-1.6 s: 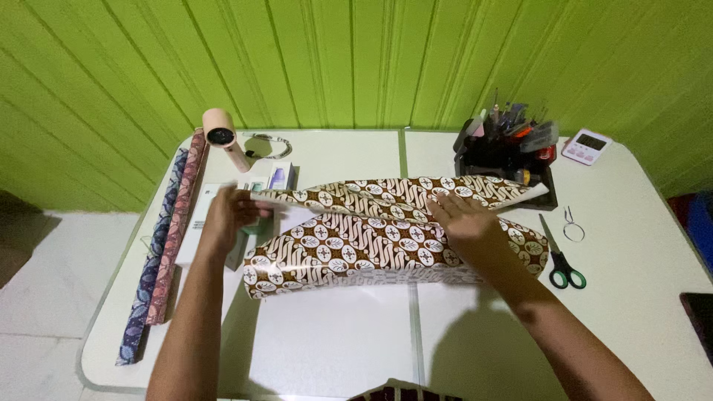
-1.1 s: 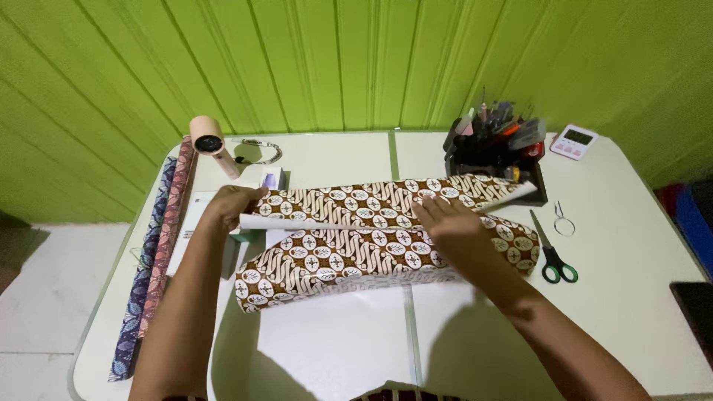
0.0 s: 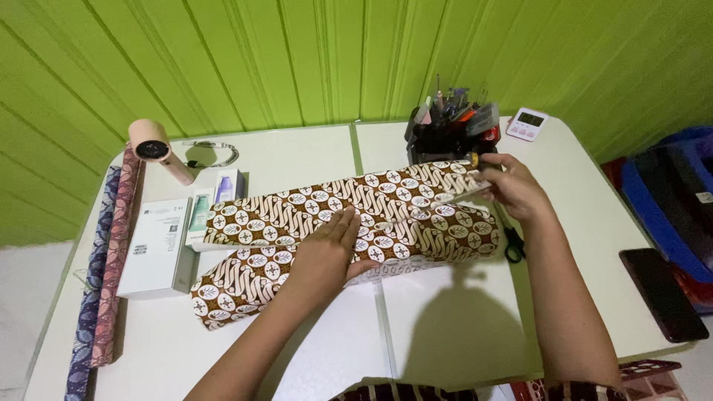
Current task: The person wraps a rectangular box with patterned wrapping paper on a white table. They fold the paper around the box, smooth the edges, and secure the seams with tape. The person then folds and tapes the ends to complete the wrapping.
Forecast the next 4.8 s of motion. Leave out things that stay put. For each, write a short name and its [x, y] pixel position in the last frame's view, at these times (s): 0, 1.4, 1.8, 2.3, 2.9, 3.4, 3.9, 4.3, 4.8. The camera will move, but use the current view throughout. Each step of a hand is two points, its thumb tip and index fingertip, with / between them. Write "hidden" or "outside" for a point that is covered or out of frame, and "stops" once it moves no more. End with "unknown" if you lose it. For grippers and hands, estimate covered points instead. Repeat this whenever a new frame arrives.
brown and white patterned wrapping paper: [348, 234] [344, 258] [323, 265] [348, 252] [352, 236] [354, 230] [350, 231] [354, 229] [364, 232]
left hand: [374, 267]/[352, 216] [324, 227]/[327, 223] [322, 217]/[316, 212] [336, 215]/[341, 203] [350, 231]/[368, 180] [364, 226]/[344, 178] [369, 223]/[340, 180] [367, 222]/[338, 182] [360, 215]/[336, 189]
right hand: [477, 173]/[480, 159] [385, 253]/[404, 224] [375, 225]/[369, 193] [386, 182]/[374, 172] [470, 265]/[469, 248] [505, 194]/[505, 189] [481, 178]/[490, 172] [475, 188]/[478, 193] [475, 183]/[481, 189]

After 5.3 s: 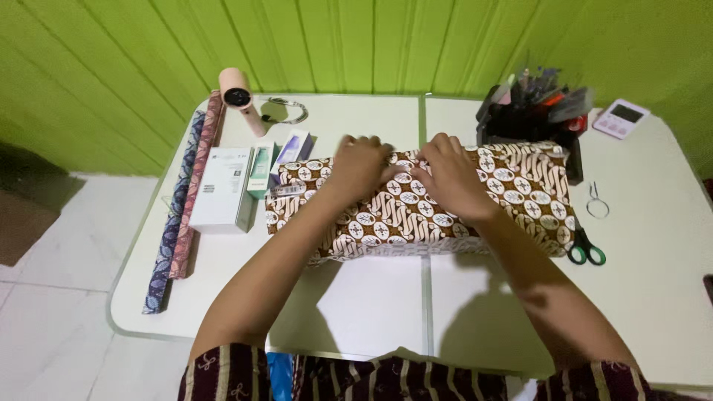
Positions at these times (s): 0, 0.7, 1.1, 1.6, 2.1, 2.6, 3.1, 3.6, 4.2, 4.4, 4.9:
brown and white patterned wrapping paper: [419, 205] [415, 203] [415, 203] [416, 204] [414, 205] [415, 197] [412, 224] [411, 252] stops
left hand: [401, 169]/[388, 149] [293, 265]/[299, 257] [288, 270]/[293, 258] [304, 189]/[284, 156] [403, 203]/[388, 153] [396, 208]/[395, 156] [412, 254]/[432, 186] [406, 243]/[432, 185] [409, 244]/[434, 186] [408, 243]/[433, 186] [405, 239]/[429, 183]
right hand: [410, 173]/[420, 159] [413, 170]/[417, 155] [412, 171]/[415, 161] [412, 170]/[415, 162] [434, 181]/[448, 174] [441, 166]/[439, 142] [463, 313]/[454, 298] [428, 388]/[415, 336] [463, 367]/[439, 327] [451, 354]/[446, 330] [458, 361]/[464, 337]

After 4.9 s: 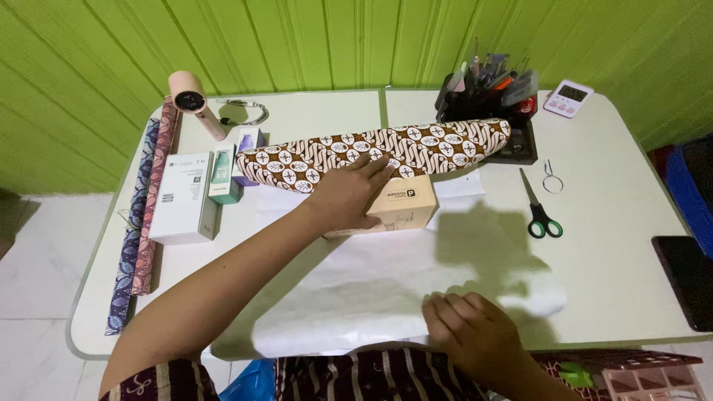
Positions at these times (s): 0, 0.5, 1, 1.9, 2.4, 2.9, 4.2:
brown and white patterned wrapping paper: [377, 229] [367, 217] [378, 185] [378, 187] [370, 187] [369, 185] [373, 179]
tan rectangular cardboard box: [381, 206] [375, 205] [336, 208] [336, 208] hidden hidden hidden
left hand: [373, 223]/[389, 166] [397, 191]/[379, 171] [386, 144]/[382, 170] [288, 323]/[300, 246] [245, 266]/[247, 272] [236, 224]/[240, 231] [383, 163]/[362, 129]
right hand: [428, 329]/[430, 306] [436, 240]/[436, 237] [406, 144]/[409, 144] [398, 148]/[405, 152] [396, 150]/[407, 146] [396, 151]/[411, 151] [394, 150]/[407, 145]

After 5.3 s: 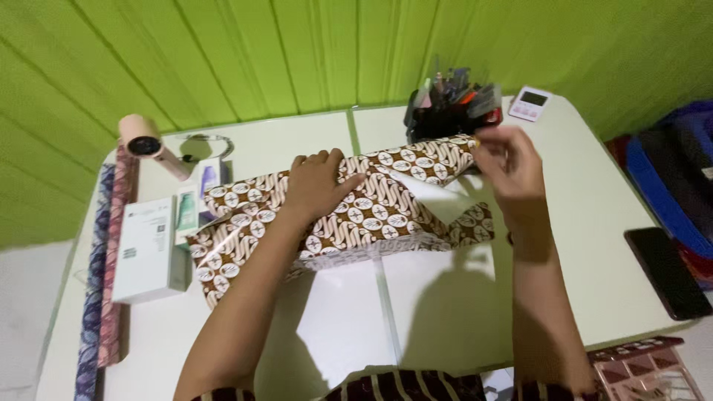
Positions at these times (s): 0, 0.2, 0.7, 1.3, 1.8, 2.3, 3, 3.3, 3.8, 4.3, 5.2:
brown and white patterned wrapping paper: [348, 214] [348, 212] [347, 210] [351, 209] [348, 211] [371, 218] [362, 216] [361, 215] [360, 213] [358, 215] [358, 222]
left hand: [362, 177]/[338, 161] [365, 176]/[340, 158] [365, 176]/[337, 161] [366, 178]/[342, 161] [367, 180]/[341, 164] [383, 186]/[370, 158] [367, 198]/[372, 166] [368, 204]/[374, 166] [365, 201]/[371, 165] [366, 205]/[371, 168] [224, 234]/[175, 233]
right hand: [477, 153]/[482, 139] [480, 233]/[476, 207] [485, 229]/[479, 222] [467, 185]/[478, 177] [461, 164]/[456, 161] [478, 177]/[484, 160] [474, 163]/[479, 168] [477, 160]/[484, 162] [500, 216]/[500, 226] [499, 211]/[502, 208] [359, 202]/[357, 184]

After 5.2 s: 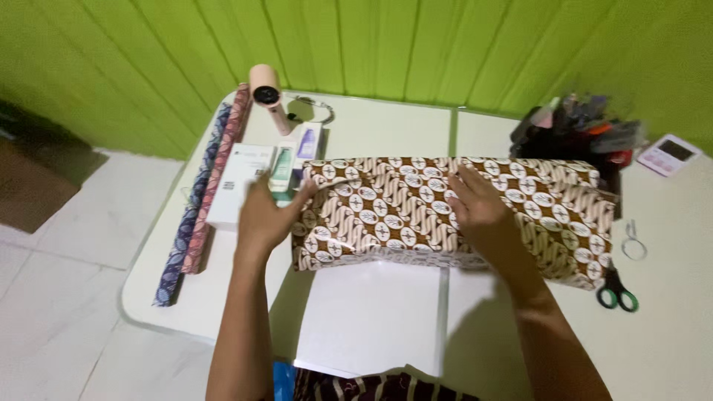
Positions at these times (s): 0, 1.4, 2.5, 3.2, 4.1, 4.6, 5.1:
left hand: [314, 189]/[272, 175] [411, 181]/[390, 138] [432, 193]/[429, 162] [298, 172]/[295, 157] [312, 159]/[309, 173] [315, 133]/[305, 122] [461, 221]/[459, 179]
right hand: [450, 197]/[453, 178] [445, 198]/[451, 177] [472, 176]/[484, 181] [467, 173]/[480, 175] [471, 173]/[486, 174] [471, 177]/[484, 178] [470, 176]/[477, 173]

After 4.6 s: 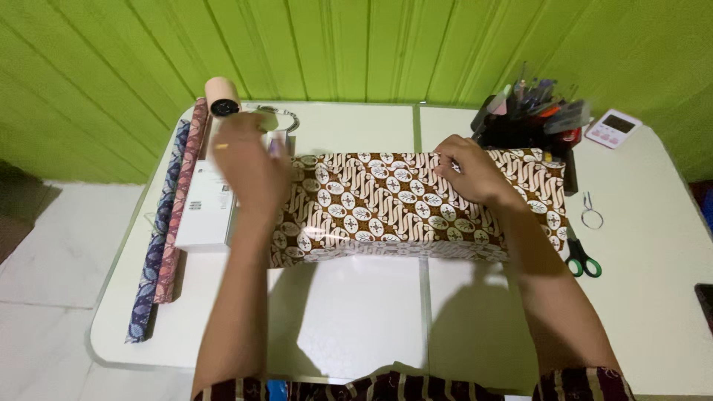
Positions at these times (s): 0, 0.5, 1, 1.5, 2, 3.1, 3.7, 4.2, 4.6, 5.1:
left hand: [275, 139]/[263, 130] [428, 212]/[422, 172] [419, 221]/[419, 170] [434, 205]/[426, 162] [419, 199]/[406, 164] [450, 221]/[451, 175] [481, 220]/[477, 181] [482, 222]/[475, 184] [480, 221]/[471, 182] [476, 221]/[470, 183]
right hand: [434, 169]/[446, 168] [432, 167]/[439, 164] [406, 207]/[428, 170] [429, 199]/[443, 163] [430, 197]/[443, 164] [571, 171]/[568, 169] [550, 171]/[549, 177] [545, 166]/[549, 175] [548, 173]/[550, 178] [547, 186]/[551, 180]

